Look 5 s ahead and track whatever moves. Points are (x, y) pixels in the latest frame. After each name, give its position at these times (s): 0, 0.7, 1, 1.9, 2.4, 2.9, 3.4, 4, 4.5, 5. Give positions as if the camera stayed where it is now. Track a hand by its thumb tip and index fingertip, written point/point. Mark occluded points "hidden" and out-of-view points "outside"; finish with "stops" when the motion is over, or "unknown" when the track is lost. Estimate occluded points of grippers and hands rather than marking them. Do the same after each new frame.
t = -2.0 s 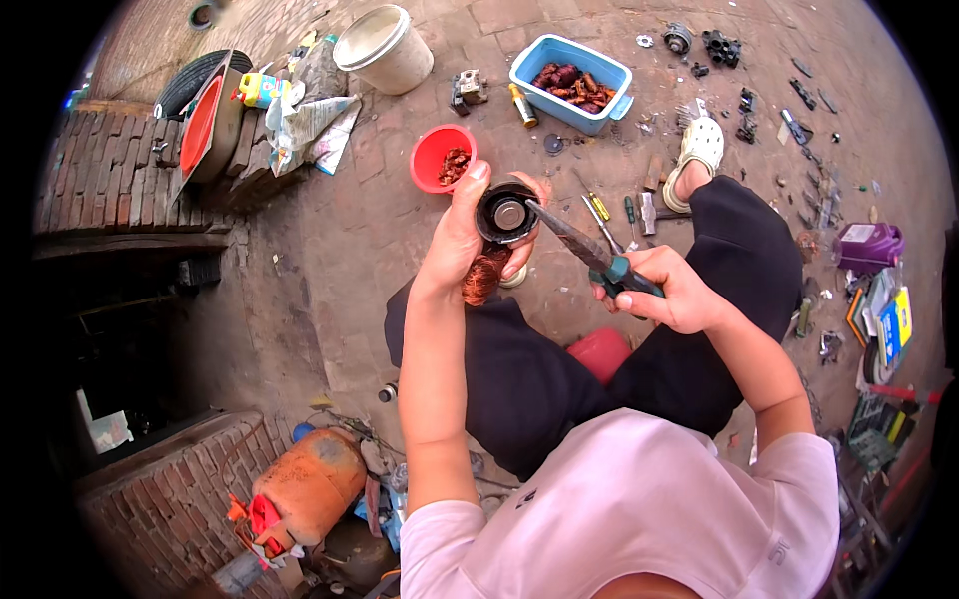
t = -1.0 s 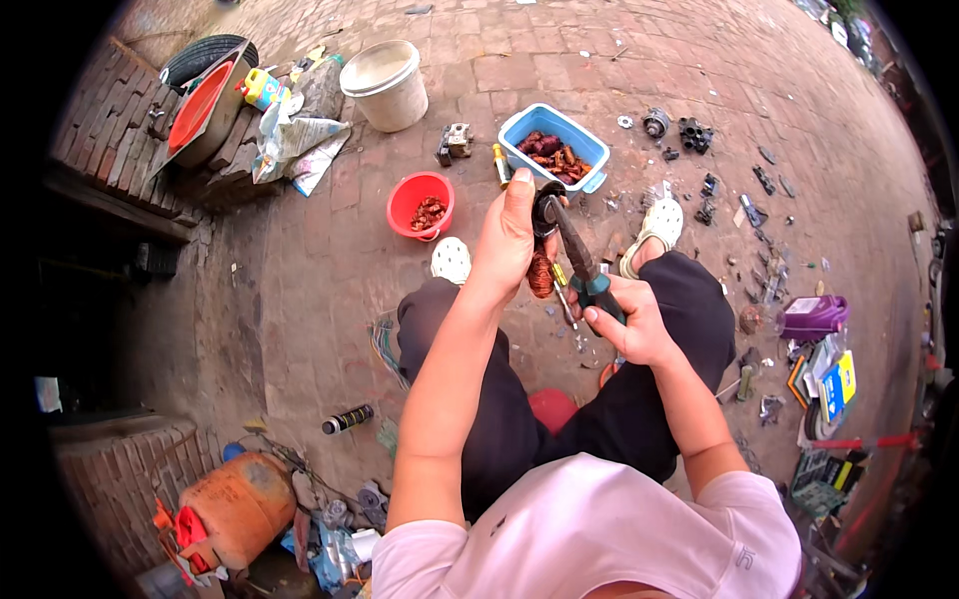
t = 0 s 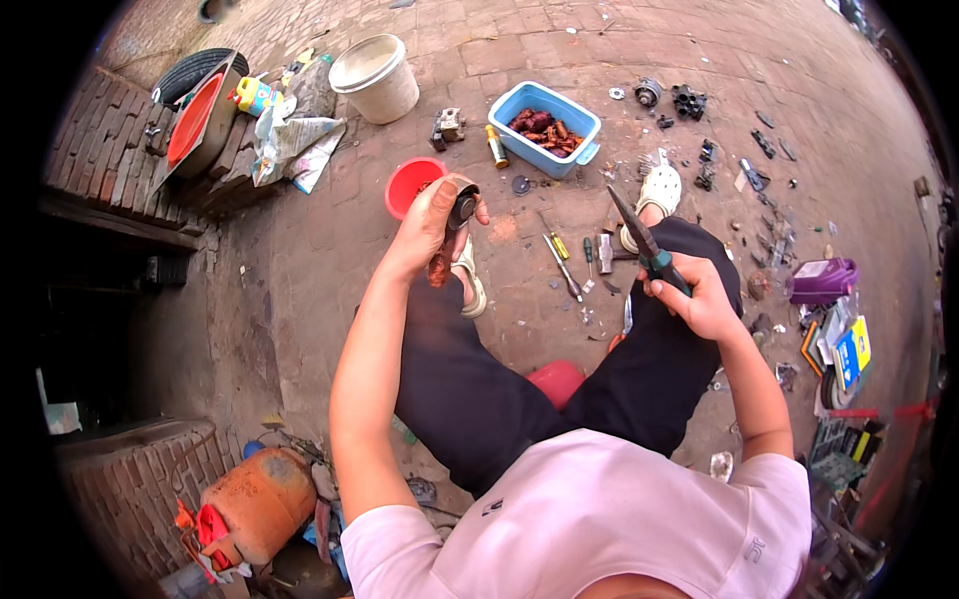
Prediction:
green-handled needle-nose pliers: (653, 259) (575, 267) (523, 248) (524, 278) (551, 276) (580, 306) (617, 300) (621, 253) (533, 288) (539, 281)
round black metal motor housing: (462, 204) (429, 189) (445, 191) (419, 195) (420, 204) (428, 243) (305, 239) (330, 221) (439, 218) (466, 226)
bundle of copper wire: (439, 265) (425, 248) (441, 254) (422, 252) (416, 259) (408, 293) (315, 273) (335, 272) (417, 272) (439, 276)
left hand: (450, 176)/(475, 194) (403, 159)/(441, 182) (434, 169)/(449, 180) (394, 168)/(421, 181) (414, 182)/(418, 190) (415, 228)/(428, 239) (279, 226)/(313, 231) (295, 197)/(344, 209) (423, 172)/(452, 219) (462, 182)/(474, 224)
right hand: (652, 287)/(655, 291) (578, 300)/(561, 295) (520, 273)/(521, 285) (529, 304)/(540, 308) (560, 295)/(550, 320) (598, 307)/(628, 340) (629, 308)/(621, 335) (622, 274)/(612, 277) (553, 320)/(575, 325) (551, 307)/(573, 307)

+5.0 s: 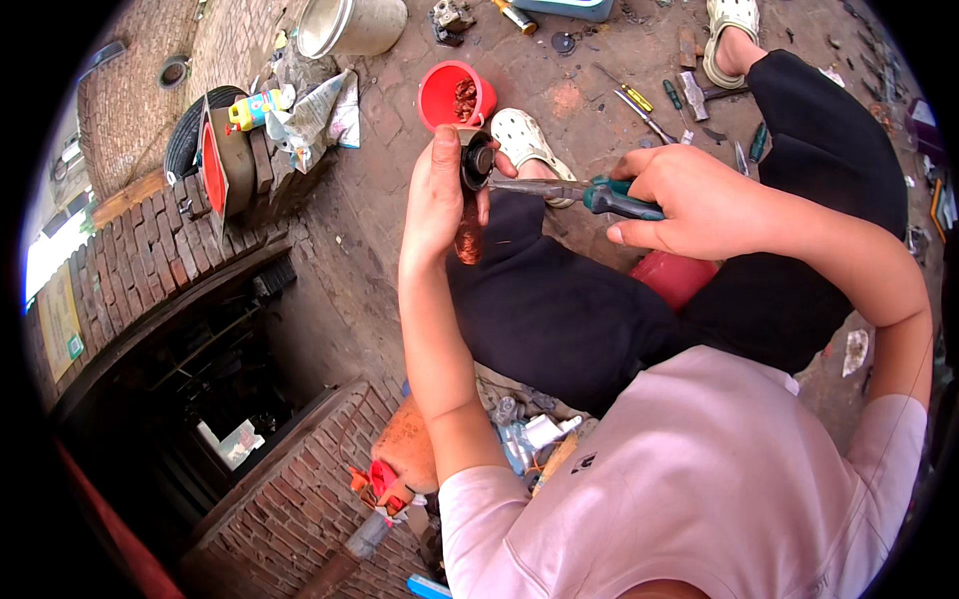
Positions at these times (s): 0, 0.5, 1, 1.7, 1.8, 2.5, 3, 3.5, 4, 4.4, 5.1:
green-handled needle-nose pliers: (598, 195) (606, 201) (624, 198) (621, 188) (623, 191) (601, 188) (606, 185) (608, 186) (616, 192) (607, 188) (664, 58)
round black metal motor housing: (478, 162) (491, 168) (508, 175) (504, 159) (506, 161) (458, 178) (460, 177) (481, 178) (488, 179) (443, 160) (358, 215)
bundle of copper wire: (469, 237) (477, 239) (489, 244) (497, 228) (499, 230) (460, 247) (463, 245) (471, 243) (477, 238) (456, 207) (387, 251)
left hand: (436, 122)/(493, 146) (458, 125)/(507, 158) (479, 131)/(528, 168) (468, 122)/(518, 149) (469, 126)/(518, 151) (401, 137)/(489, 159) (398, 139)/(482, 157) (428, 139)/(502, 162) (470, 142)/(505, 164) (414, 127)/(441, 141) (319, 217)/(365, 199)
right hand: (619, 232)/(655, 215) (626, 227)/(674, 222) (650, 226)/(695, 220) (642, 214)/(687, 220) (645, 219)/(690, 225) (630, 231)/(657, 204) (629, 226)/(661, 198) (631, 225)/(661, 199) (634, 224)/(667, 212) (626, 222)/(667, 214) (677, 95)/(715, 112)

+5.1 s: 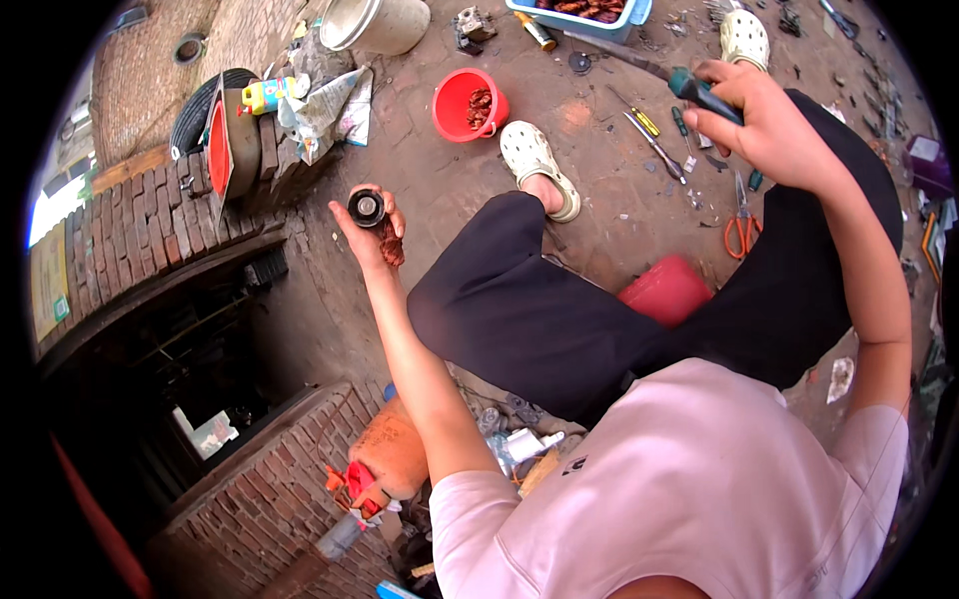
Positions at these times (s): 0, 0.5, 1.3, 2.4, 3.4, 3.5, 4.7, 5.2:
green-handled needle-nose pliers: (682, 82) (616, 131) (596, 191) (623, 231) (616, 108) (614, 108) (661, 191) (632, 230)
round black metal motor housing: (366, 207) (398, 190) (462, 177) (510, 222) (397, 202) (400, 204) (457, 137) (467, 129)
bundle of copper wire: (391, 246) (410, 253) (466, 239) (477, 271) (415, 264) (417, 264) (475, 210) (484, 208)
left hand: (327, 204)/(375, 192) (352, 166)/(423, 180) (408, 141)/(488, 165) (506, 196)/(532, 209) (339, 171)/(425, 189) (339, 172)/(427, 191) (421, 131)/(465, 102) (509, 126)/(443, 116)
right hand: (691, 117)/(724, 136) (640, 172)/(665, 179) (613, 230)/(639, 228) (645, 254)/(678, 250) (631, 142)/(663, 155) (630, 141)/(661, 154) (662, 200)/(685, 193) (590, 197)/(588, 181)

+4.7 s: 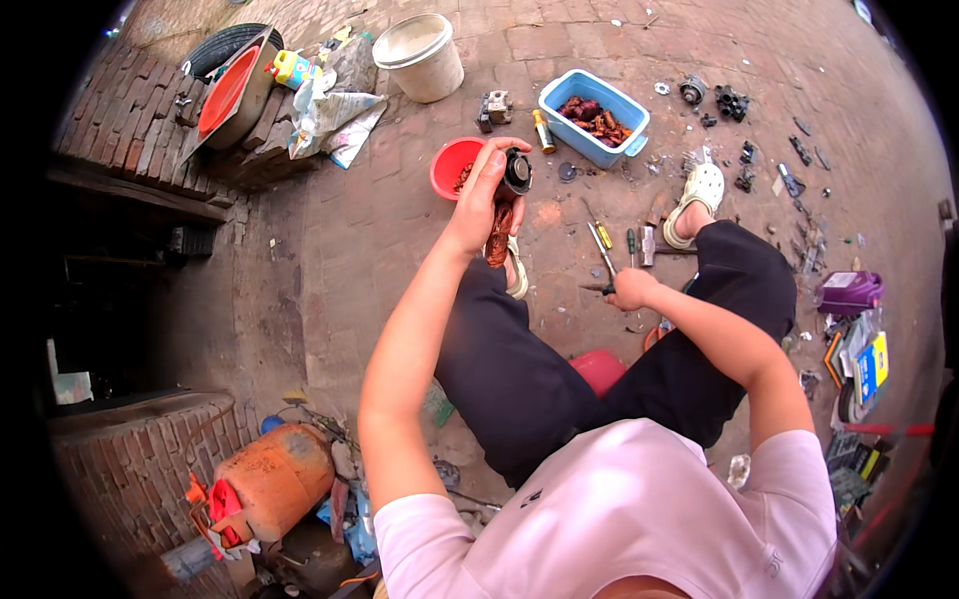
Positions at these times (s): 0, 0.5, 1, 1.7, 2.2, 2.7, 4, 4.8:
green-handled needle-nose pliers: (607, 289) (579, 309) stops
round black metal motor housing: (514, 172) (526, 169) (545, 165) (531, 166) (561, 233) (576, 238) (581, 243) (592, 278)
bundle of copper wire: (499, 235) (510, 235) (522, 235) (519, 243) (537, 298) (552, 299) (557, 300) (433, 292)
left hand: (496, 152)/(528, 151) (556, 181)/(508, 153) (522, 130)/(569, 172) (489, 135)/(569, 173) (524, 181)/(594, 245) (545, 183)/(607, 251) (556, 190)/(600, 251) (409, 219)/(447, 216)
right hand: (603, 299)/(623, 297) (579, 262)/(582, 248) outside (366, 504)/(357, 490) (566, 271)/(577, 199) (573, 270)/(594, 217) (577, 274)/(601, 222) (587, 269)/(594, 286)

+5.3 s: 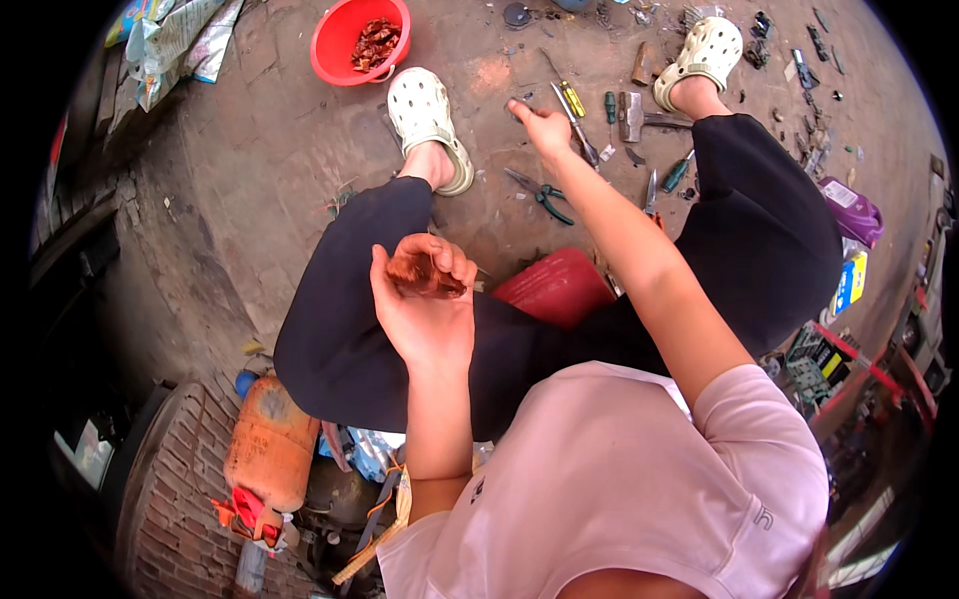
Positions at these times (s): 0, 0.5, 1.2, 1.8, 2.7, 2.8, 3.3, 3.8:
round black metal motor housing: (544, 79) (527, 8) stops
bundle of copper wire: (424, 274) (420, 235) (392, 264) (280, 198) (495, 130) (503, 135) (524, 202) (487, 128)
left hand: (377, 246)/(427, 244) (412, 241)/(421, 206) (400, 247)/(414, 210) (327, 229)/(314, 124) (572, 201)/(549, 37) (588, 189)/(560, 42) (566, 193)/(608, 67) (546, 118)/(568, 106)
right hand: (512, 105)/(531, 116) (517, 212)/(502, 203) (481, 158)/(474, 150) (567, 135)/(549, 114) (593, 143)/(572, 127) (586, 140)/(570, 128) (580, 175)/(613, 142) (564, 128)/(582, 87)

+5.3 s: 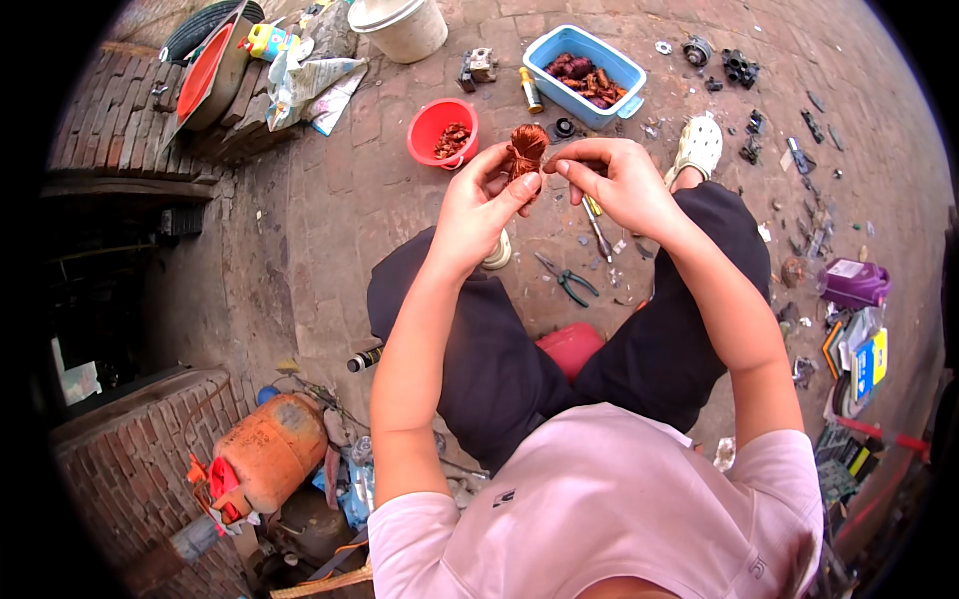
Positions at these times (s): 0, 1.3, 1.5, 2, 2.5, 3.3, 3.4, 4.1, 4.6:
bundle of copper wire: (524, 159) (522, 165) (537, 169) (570, 183) (564, 187) (545, 176) (541, 170) (517, 149) (542, 166)
left hand: (537, 176)/(533, 149) (520, 180)/(512, 144) (532, 187)/(533, 150) (559, 208)/(565, 165) (561, 204)/(559, 170) (554, 200)/(536, 163) (545, 191)/(529, 158) (524, 166)/(507, 141) (550, 190)/(535, 158)
right hand: (561, 168)/(554, 166) (566, 185)/(563, 177) (562, 181)/(555, 171) (568, 145)/(568, 137) (568, 139)/(565, 134) (546, 172)/(542, 175) (543, 178)/(537, 179) (544, 192)/(541, 190) (563, 166)/(555, 158)

